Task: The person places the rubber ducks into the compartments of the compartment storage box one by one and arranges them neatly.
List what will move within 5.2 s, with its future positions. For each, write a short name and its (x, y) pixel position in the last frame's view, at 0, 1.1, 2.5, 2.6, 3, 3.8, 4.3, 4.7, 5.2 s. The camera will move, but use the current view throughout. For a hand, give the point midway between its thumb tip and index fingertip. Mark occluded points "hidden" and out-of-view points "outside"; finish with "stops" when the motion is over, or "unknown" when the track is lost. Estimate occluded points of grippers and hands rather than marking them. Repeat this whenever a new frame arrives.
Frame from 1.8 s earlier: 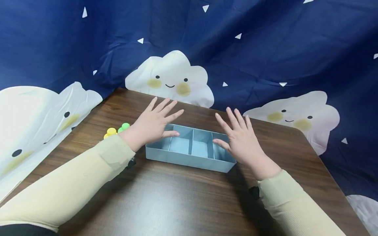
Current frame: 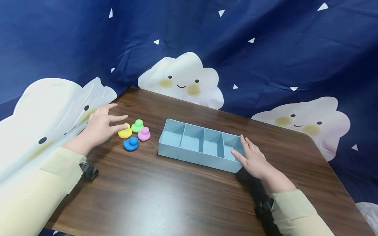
yellow rubber duck: (125, 132) (126, 131) (144, 123) (147, 123) (157, 123) (173, 125) (174, 130) (172, 133) (171, 135)
left hand: (132, 121) (130, 126) (149, 119) (152, 119) (162, 119) (179, 122) (180, 127) (179, 129) (178, 131)

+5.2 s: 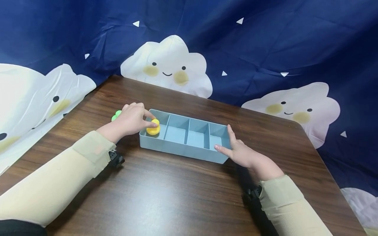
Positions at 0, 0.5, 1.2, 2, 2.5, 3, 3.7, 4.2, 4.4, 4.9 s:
left hand: (161, 123) (162, 125) (162, 126) (161, 128) (164, 125) (162, 126) (162, 126) (156, 117) (148, 112) (128, 110)

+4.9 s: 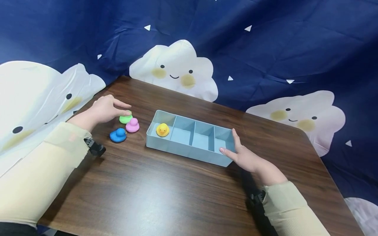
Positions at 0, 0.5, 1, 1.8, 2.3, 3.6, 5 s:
green rubber duck: (126, 118) (126, 118) (126, 117) (131, 114) (145, 110) (179, 121) (183, 135)
left hand: (136, 110) (136, 111) (134, 113) (140, 109) (153, 107) (189, 118) (193, 133)

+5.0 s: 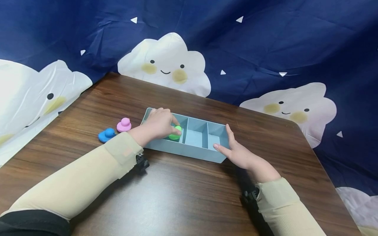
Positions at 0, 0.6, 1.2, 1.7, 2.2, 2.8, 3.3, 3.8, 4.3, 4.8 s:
left hand: (185, 131) (186, 131) (185, 133) (184, 132) (183, 132) (184, 133) (182, 131) (182, 132) (178, 120) (126, 113)

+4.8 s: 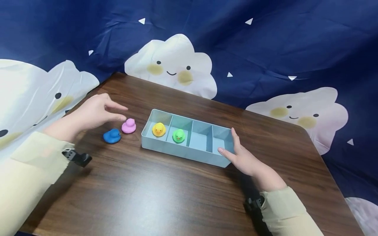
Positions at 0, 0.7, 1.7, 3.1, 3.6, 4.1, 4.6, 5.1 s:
blue rubber duck: (112, 136) (113, 136) (113, 131) (144, 121) (164, 122) (177, 125) (186, 129) (197, 131)
left hand: (132, 114) (121, 132) (121, 128) (151, 118) (170, 120) (184, 123) (193, 127) (204, 130)

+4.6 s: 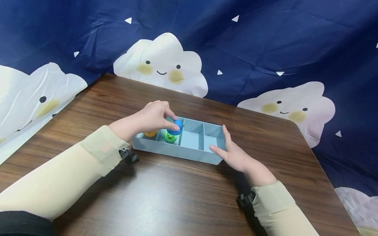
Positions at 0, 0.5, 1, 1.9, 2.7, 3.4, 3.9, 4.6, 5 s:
blue rubber duck: (175, 128) (187, 130) (192, 135) (188, 141) stops
left hand: (183, 126) (194, 128) (200, 134) (197, 133) (197, 140) (200, 136) (189, 121) (140, 102) (131, 113)

